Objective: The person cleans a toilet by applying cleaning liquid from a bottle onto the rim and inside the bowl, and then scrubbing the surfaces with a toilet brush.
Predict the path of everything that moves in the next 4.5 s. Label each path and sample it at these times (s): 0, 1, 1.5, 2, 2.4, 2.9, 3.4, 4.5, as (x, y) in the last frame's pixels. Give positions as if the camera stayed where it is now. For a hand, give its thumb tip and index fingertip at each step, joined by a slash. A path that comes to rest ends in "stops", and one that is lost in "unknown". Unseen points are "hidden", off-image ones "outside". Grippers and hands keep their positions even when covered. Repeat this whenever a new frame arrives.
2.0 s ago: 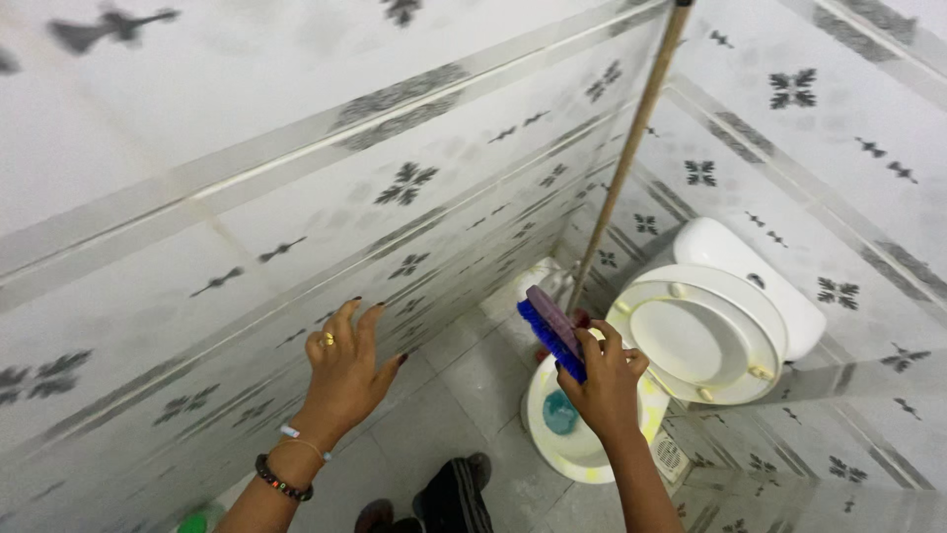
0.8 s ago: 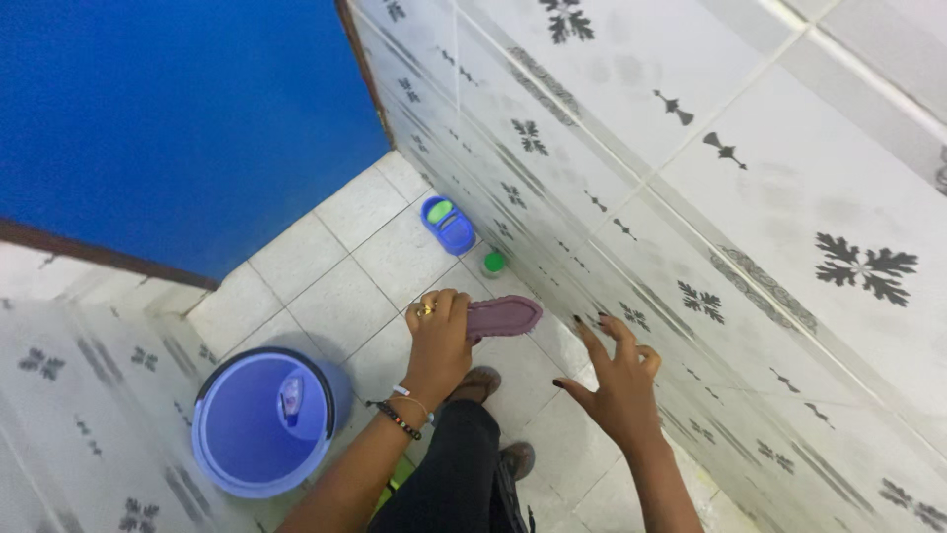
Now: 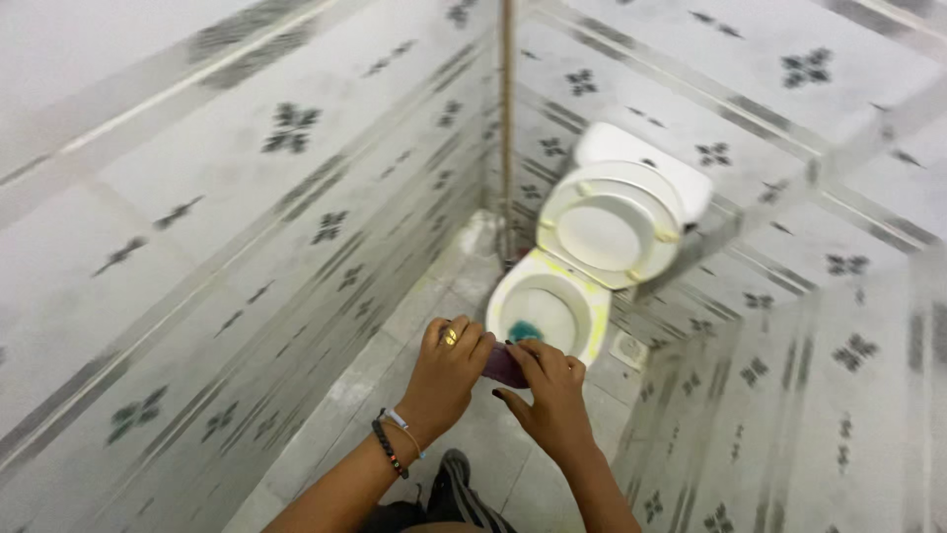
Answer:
purple scrub brush with blue bristles: (505, 364) (681, 514) outside outside outside outside outside outside
left hand: (467, 363)/(490, 336) (651, 512)/(686, 485) outside/(693, 525) outside outside outside outside (500, 504)/(501, 514)
right hand: (497, 397)/(511, 347) outside outside outside outside outside outside outside

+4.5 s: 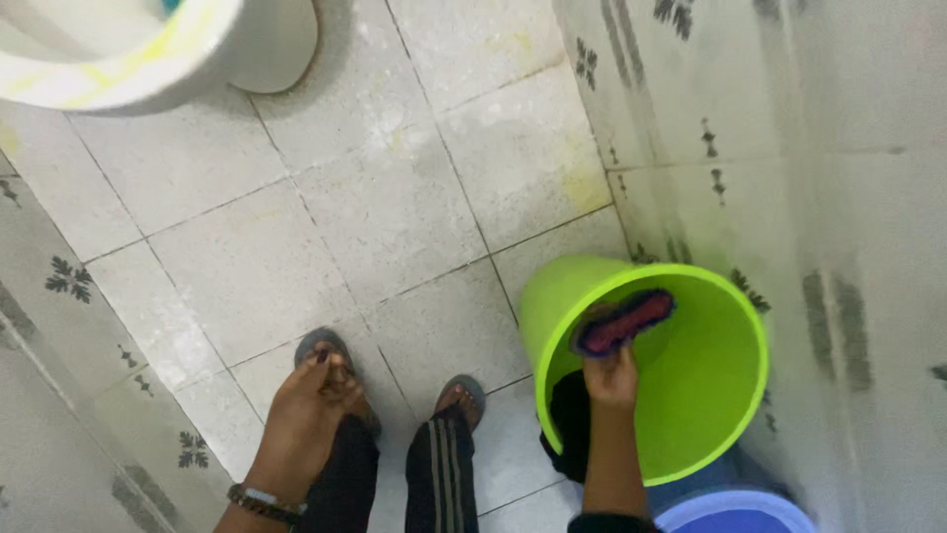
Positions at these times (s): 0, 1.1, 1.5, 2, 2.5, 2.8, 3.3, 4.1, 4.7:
purple scrub brush with blue bristles: (624, 323) outside outside outside outside outside outside outside hidden
left hand: (320, 359)/(336, 365) outside (82, 174)/(51, 164) outside outside outside outside outside outside
right hand: (629, 333)/(613, 316) outside outside outside outside outside (166, 482)/(146, 452) (168, 451)/(158, 417) (76, 361)/(55, 293)

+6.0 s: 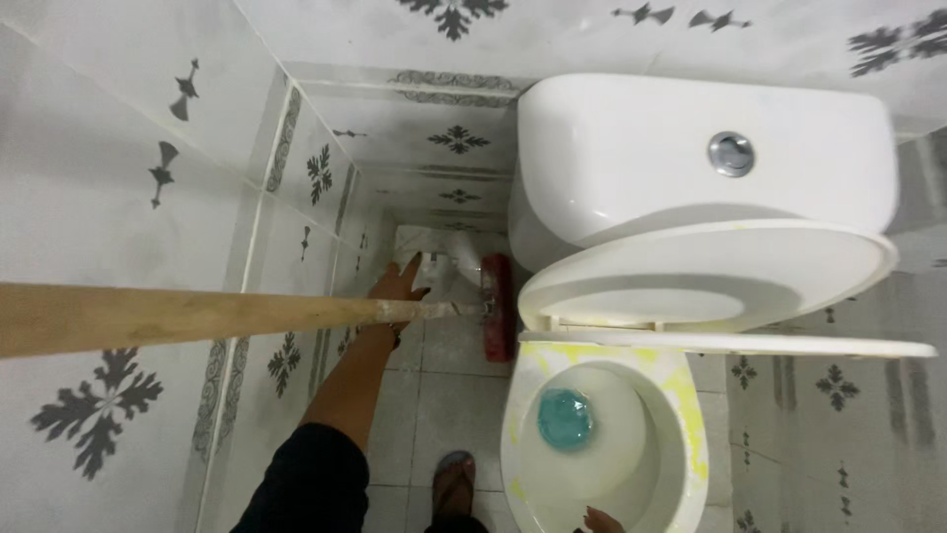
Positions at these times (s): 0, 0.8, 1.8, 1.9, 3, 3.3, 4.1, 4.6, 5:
white long-handled toilet brush: (434, 266) (388, 262) outside outside (617, 470) (645, 478) (672, 452) (680, 462) (660, 469)
left hand: (428, 289)/(416, 252) (370, 289)/(369, 278) outside outside outside outside outside outside/(492, 516) outside
right hand: (570, 502)/(582, 484) (484, 442)/(489, 411) outside outside (637, 494)/(638, 486) (678, 502)/(679, 482) (712, 520)/(694, 491) outside/(718, 530) outside/(692, 530)

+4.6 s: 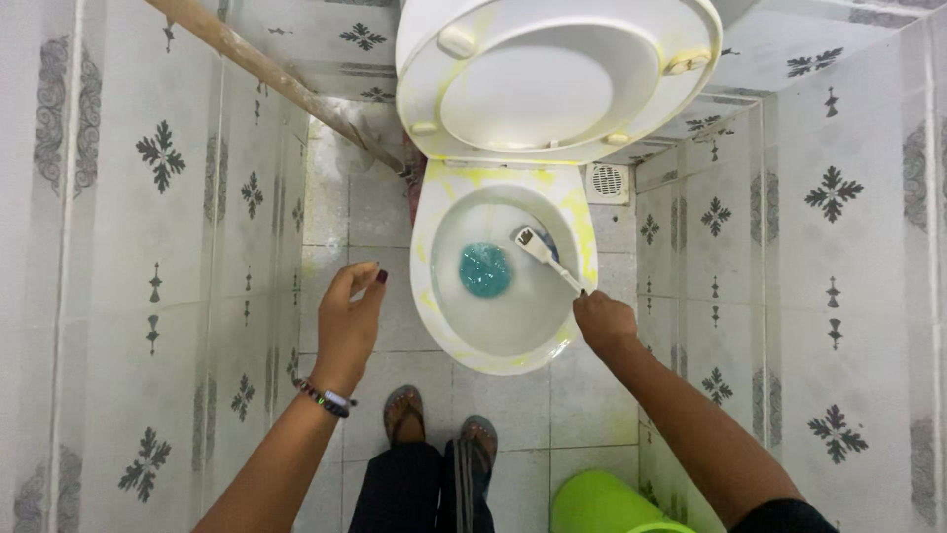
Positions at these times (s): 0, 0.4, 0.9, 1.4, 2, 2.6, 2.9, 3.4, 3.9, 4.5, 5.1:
white long-handled toilet brush: (562, 272) (549, 286) (475, 286) (474, 300) (539, 300) (508, 265) (506, 191) (508, 176) (538, 178) (589, 219) (524, 244)
left hand: (384, 276)/(378, 265) (348, 299)/(346, 290) (357, 312)/(358, 302) (355, 319)/(357, 313) (348, 310)/(351, 303) (334, 312)/(337, 307) (332, 318)/(334, 311) (346, 326)/(348, 323) (373, 302)/(374, 296) (398, 331)/(397, 325) (356, 359)/(358, 351)
right hand: (593, 329)/(591, 320) (573, 335)/(573, 329) (486, 314)/(483, 312) (495, 340)/(494, 332) (566, 309)/(564, 303) (552, 334)/(550, 317) (591, 239)/(555, 207) (607, 208)/(553, 182) (627, 210)/(588, 195) (635, 282)/(623, 256) (578, 276)/(569, 254)

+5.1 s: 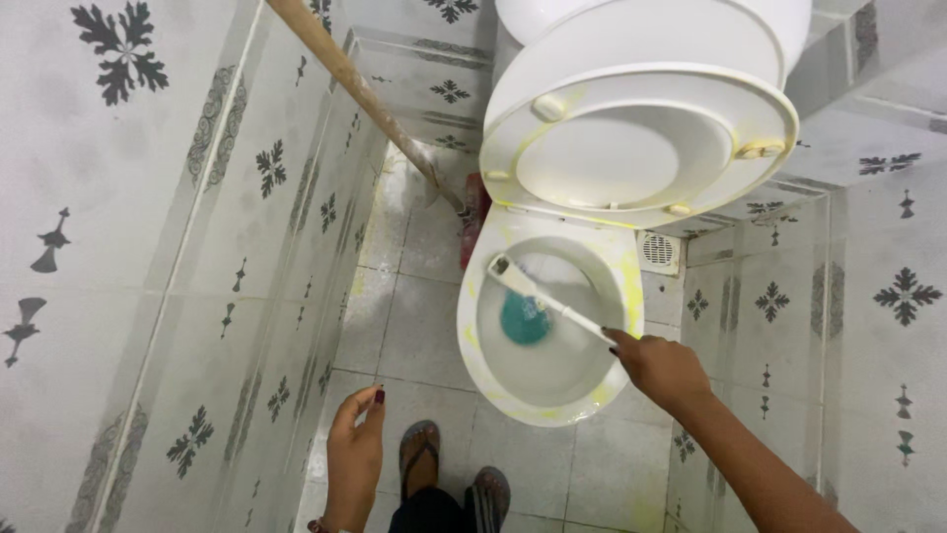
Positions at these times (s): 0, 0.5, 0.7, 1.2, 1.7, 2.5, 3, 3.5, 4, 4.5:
white long-handled toilet brush: (564, 309) (533, 324) (539, 314) (637, 303) (604, 285) (609, 300) (509, 402) (522, 441) (624, 509) (546, 457)
left hand: (381, 397)/(383, 388) (349, 412)/(349, 404) (351, 425)/(358, 416) (336, 491)/(339, 465) (348, 507)/(348, 486) (349, 490)/(348, 470) (415, 396)/(409, 378) (417, 420)/(413, 403) (416, 432)/(413, 414) (444, 432)/(441, 416)
right hand: (615, 352)/(608, 327) (616, 357)/(578, 336) (612, 363)/(585, 339) (709, 369)/(683, 347) (655, 311)/(633, 294) (656, 340)/(655, 327) (539, 478)/(537, 451) (554, 527)/(553, 494) outside outside/(561, 518)

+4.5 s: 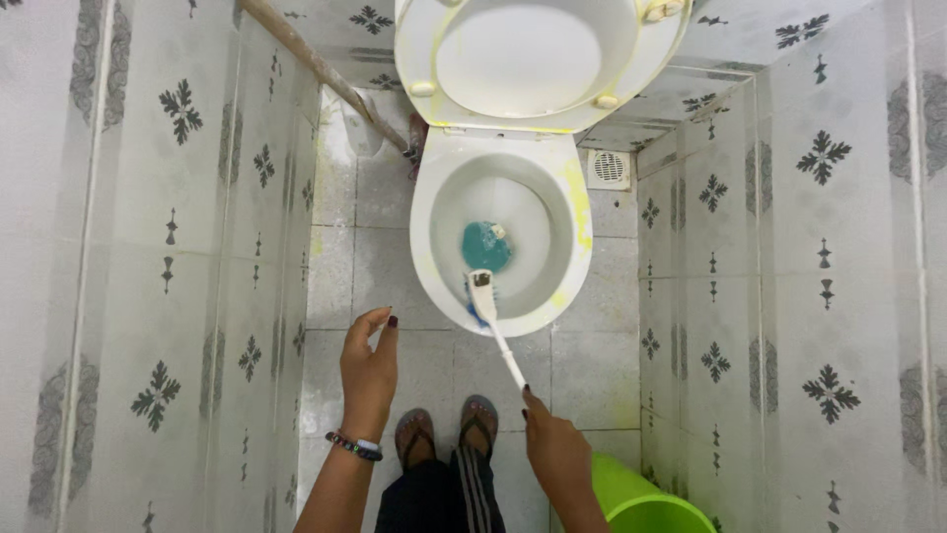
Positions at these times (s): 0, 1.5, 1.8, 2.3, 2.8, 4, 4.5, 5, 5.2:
white long-handled toilet brush: (505, 348) (600, 231) (582, 298) (552, 248) (600, 271) (597, 153) (558, 197) (559, 223) (578, 100)
white toilet seat: (533, 44) (533, 44) (533, 44) (533, 44) (533, 44) (533, 44) (533, 44) outside outside
left hand: (392, 325)/(390, 317) (399, 342)/(393, 333) (391, 355)/(389, 345) (367, 359)/(364, 348) (348, 367)/(345, 356) (385, 317)/(379, 305) (483, 9)/outside outside outside
right hand: (524, 422)/(526, 399) (614, 286)/(616, 271) (624, 356)/(613, 324) (581, 234)/(583, 236) (650, 328)/(640, 301) (659, 197)/(634, 174) (576, 251)/(580, 231) (548, 296)/(549, 294) (573, 178)/(571, 189)

